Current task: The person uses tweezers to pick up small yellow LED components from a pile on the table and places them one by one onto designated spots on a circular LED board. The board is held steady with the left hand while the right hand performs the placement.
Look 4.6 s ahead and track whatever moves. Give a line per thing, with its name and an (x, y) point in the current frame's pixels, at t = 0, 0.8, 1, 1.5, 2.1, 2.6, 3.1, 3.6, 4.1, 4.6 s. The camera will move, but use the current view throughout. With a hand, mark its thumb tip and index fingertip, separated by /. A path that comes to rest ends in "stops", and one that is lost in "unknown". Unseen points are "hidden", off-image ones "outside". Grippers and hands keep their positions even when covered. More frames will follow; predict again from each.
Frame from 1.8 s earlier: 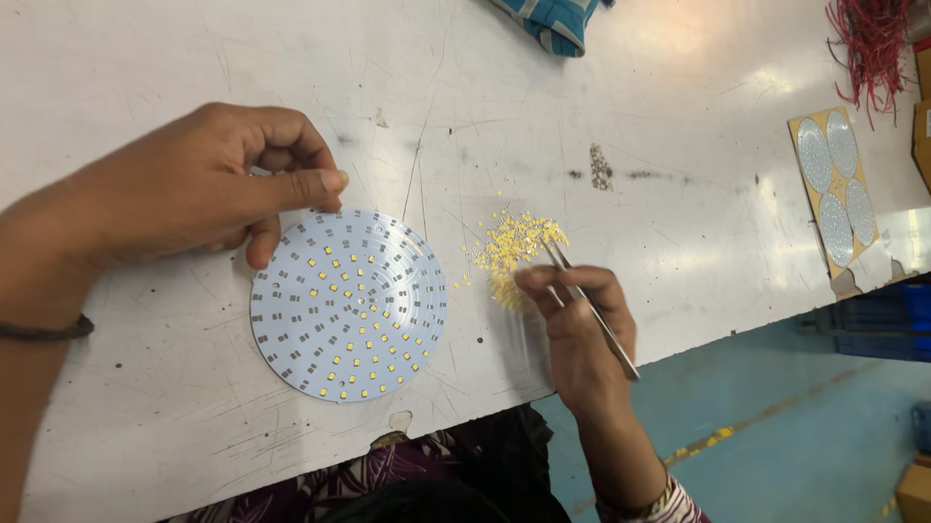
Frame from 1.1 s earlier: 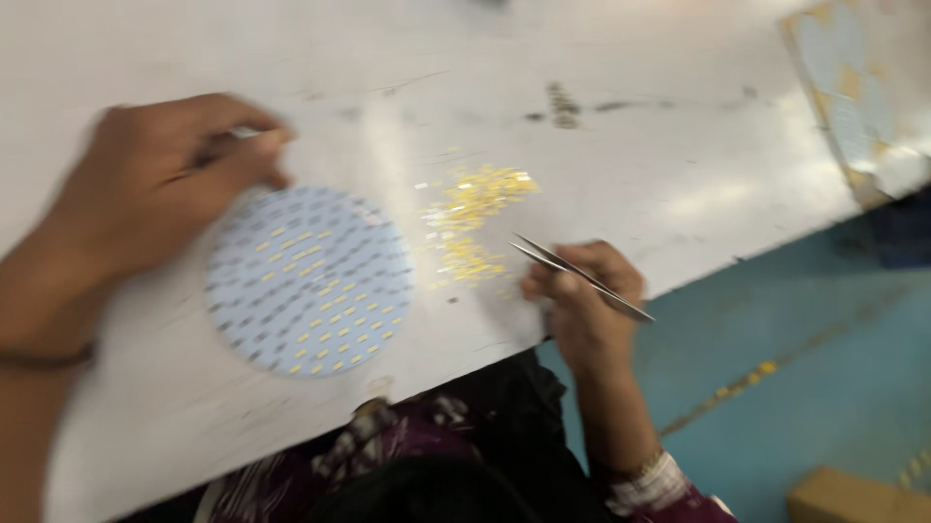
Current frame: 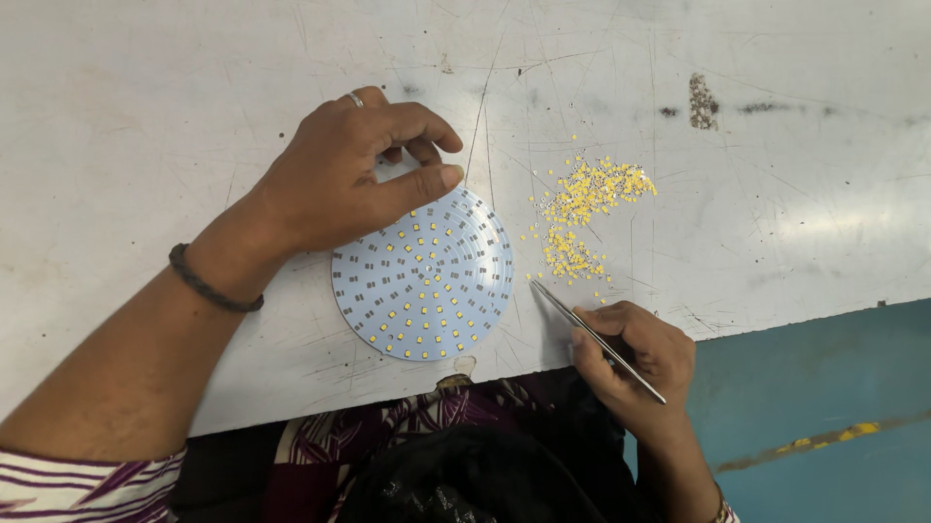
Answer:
metal tweezers: (599, 341) (604, 338) (608, 338) (588, 369) (554, 327) (609, 307) (598, 302) (518, 323) (508, 311) (504, 314)
round pale blue LED board: (422, 270) (420, 275) (420, 275) (422, 281) (420, 282) (423, 281) (423, 283) (401, 299) (391, 310) (395, 311)
left hand: (456, 184)/(446, 151) (453, 192)/(444, 160) (453, 195)/(442, 161) (453, 195)/(440, 166) (459, 197)/(446, 163) (457, 200)/(448, 163) (463, 201)/(456, 163) (450, 228)/(461, 186) (455, 238)/(472, 197) (461, 237)/(475, 197)
right hand: (578, 328)/(593, 328) (585, 321)/(594, 315) (586, 320)/(597, 314) (565, 346)/(573, 345) (528, 325)/(532, 312) (579, 294)/(586, 286) (578, 294)/(584, 282) (489, 322)/(494, 305) (484, 327)/(480, 302) (480, 328)/(475, 303)

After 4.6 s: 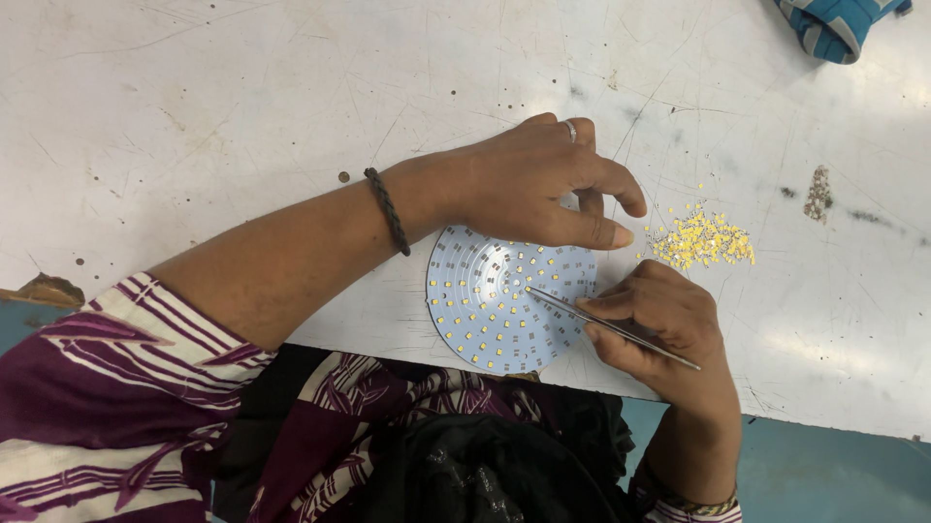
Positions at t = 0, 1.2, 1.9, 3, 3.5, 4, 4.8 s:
metal tweezers: (614, 328) (682, 339) (619, 375) (676, 374) (665, 373) (576, 345) (684, 370)
right hand: (582, 333)/(587, 308) (659, 319)/(675, 314) (594, 363)/(604, 356) (659, 355)/(668, 350) (650, 358)/(659, 346) (552, 332)/(565, 318) (664, 340)/(669, 336)

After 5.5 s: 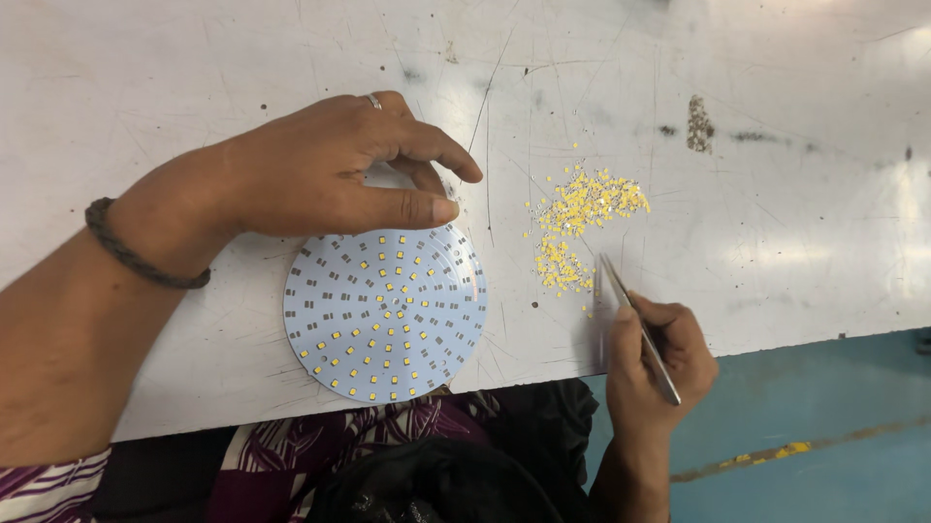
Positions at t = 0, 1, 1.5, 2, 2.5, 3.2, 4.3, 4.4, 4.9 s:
metal tweezers: (640, 328) (573, 354) (623, 357) (627, 332) (514, 361) (584, 320) (572, 325) (579, 340) (505, 415)
left hand: (445, 220)/(468, 180) (447, 218)/(464, 173) (448, 212)/(466, 171) (466, 215)/(486, 168) (454, 209)/(469, 164) (448, 208)/(468, 168) (445, 212)/(466, 169) (444, 214)/(466, 169) (444, 195)/(459, 160)
right hand: (621, 310)/(626, 306) (551, 341)/(561, 330) (604, 342)/(596, 337) (663, 339)/(637, 349) (488, 349)/(500, 336) (565, 304)/(571, 294) (553, 312)/(559, 297) (554, 320)/(562, 314) (483, 392)/(501, 387)

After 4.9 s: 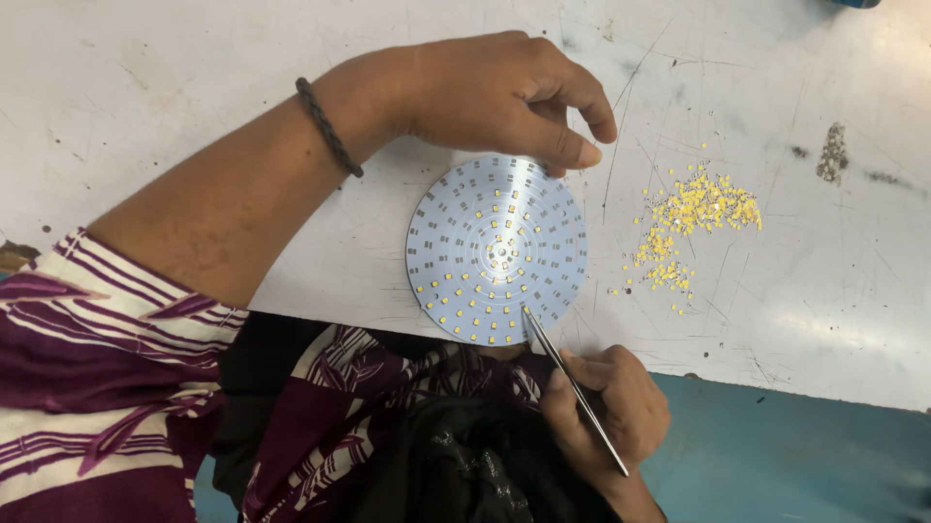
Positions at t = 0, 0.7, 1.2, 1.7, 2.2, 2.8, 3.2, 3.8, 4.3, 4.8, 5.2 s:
metal tweezers: (576, 392) (662, 369) (629, 339) (629, 331) (605, 316) (612, 343) (610, 347) (613, 347) (622, 351) (565, 361) (640, 341)
round pale blue LED board: (496, 251) (496, 248) (492, 225) (476, 220) (370, 183) (480, 225) (485, 227) (482, 228) (483, 231) (470, 232) (473, 227)
left hand: (582, 163)/(592, 138) (557, 162)/(575, 135) (563, 128)/(590, 109) (524, 109)/(549, 96) (380, 93)/(435, 77) (518, 132)/(541, 110) (534, 140)/(552, 115) (534, 142)/(557, 113) (534, 139)/(547, 117) (526, 137)/(538, 112) (523, 135)/(537, 110)
right hand: (558, 366)/(577, 365) (642, 346)/(654, 349) (612, 323)/(626, 317) (613, 316)/(629, 313) (594, 315)/(605, 305) (599, 320)/(618, 330) (595, 324)/(616, 337) (597, 325)/(617, 330) (607, 330)/(620, 338) (540, 339)/(561, 337) (617, 316)/(630, 314)

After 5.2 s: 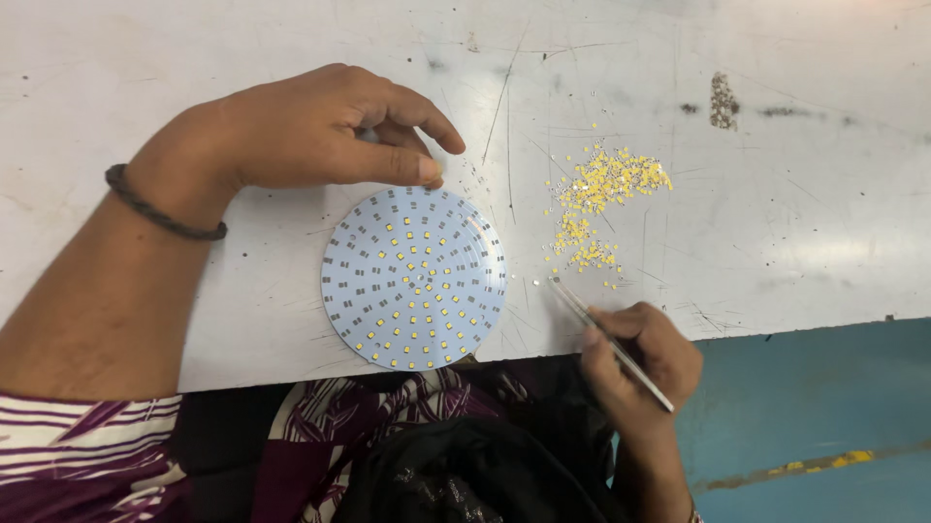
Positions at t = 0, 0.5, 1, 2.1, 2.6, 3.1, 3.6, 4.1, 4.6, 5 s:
metal tweezers: (612, 344) (613, 357) (602, 342) (544, 405) (541, 408) (625, 336) (611, 357) (561, 382) (611, 326) (613, 326)
right hand: (584, 324)/(597, 319) (589, 335)/(606, 335) (578, 327)/(594, 318) (521, 382)/(538, 379) (516, 386)/(536, 383) (605, 318)/(622, 321) (580, 338)/(592, 334) (533, 368)/(549, 360) (591, 309)/(602, 299) (593, 309)/(604, 306)

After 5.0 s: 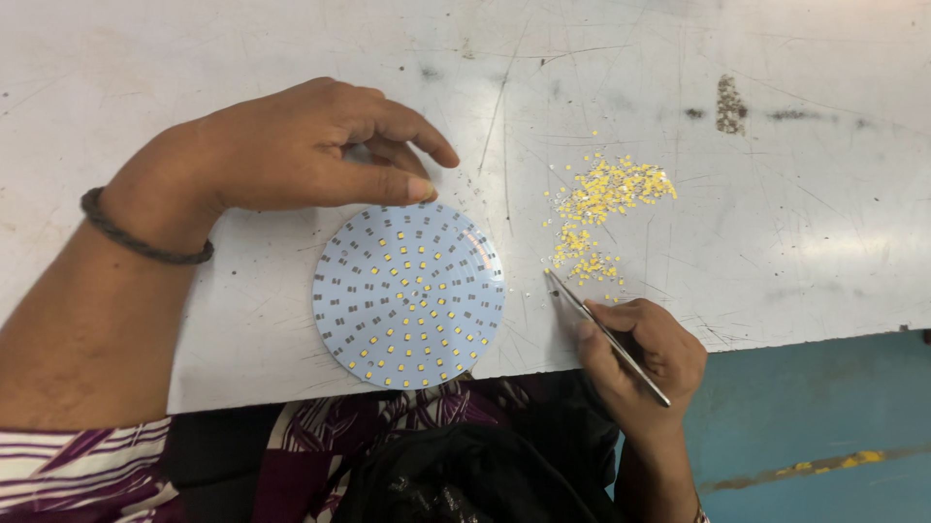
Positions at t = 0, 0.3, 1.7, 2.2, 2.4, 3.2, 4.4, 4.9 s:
metal tweezers: (610, 338) (580, 373) (553, 395) (646, 352) (642, 352) (570, 354) (570, 386) (576, 368)
right hand: (588, 321)/(600, 317) (554, 355)/(569, 348) (527, 380)/(543, 373) (625, 334)/(642, 336) (620, 333)/(642, 338) (541, 353)/(552, 339) (542, 371)/(557, 363) (544, 361)/(563, 349)

